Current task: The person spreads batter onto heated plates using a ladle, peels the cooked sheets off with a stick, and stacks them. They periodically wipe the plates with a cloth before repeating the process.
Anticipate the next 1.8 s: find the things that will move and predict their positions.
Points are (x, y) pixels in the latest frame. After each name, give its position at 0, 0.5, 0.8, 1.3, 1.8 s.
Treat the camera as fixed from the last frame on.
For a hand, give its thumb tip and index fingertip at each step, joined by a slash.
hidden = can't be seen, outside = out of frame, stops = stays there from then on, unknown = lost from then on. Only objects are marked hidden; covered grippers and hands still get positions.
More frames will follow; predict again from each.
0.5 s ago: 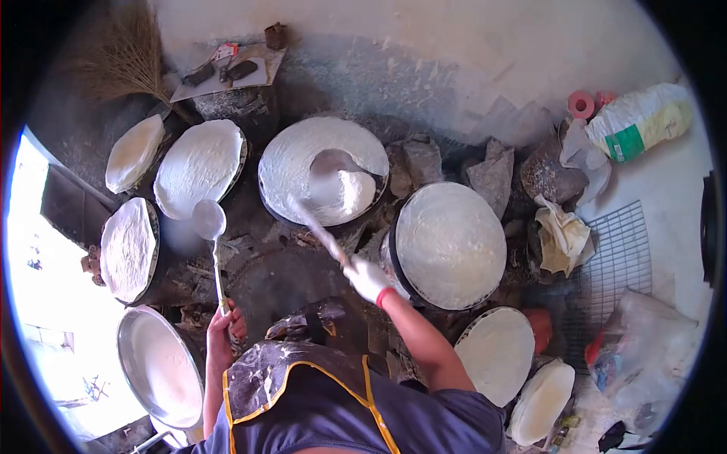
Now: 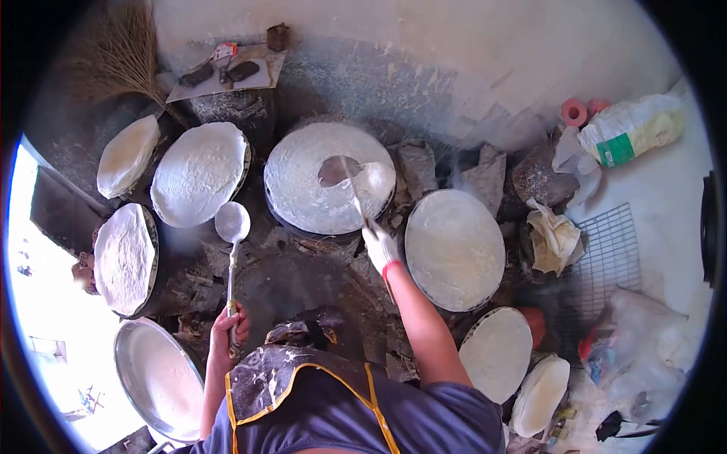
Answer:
long-handled metal ladle: (232, 266) (238, 266) (254, 266) (274, 230) (277, 215)
wooden batter spreader: (362, 216) (374, 213) (376, 193) (350, 209) (371, 246)
left hand: (235, 315)/(238, 306) (239, 307)/(241, 300) (255, 304)/(257, 300) (281, 264)/(277, 268) (277, 250)/(280, 254)
right hand: (369, 224)/(371, 216) (377, 217)/(375, 215) (381, 201)/(378, 201) (378, 232)/(373, 234) (367, 240)/(363, 240)

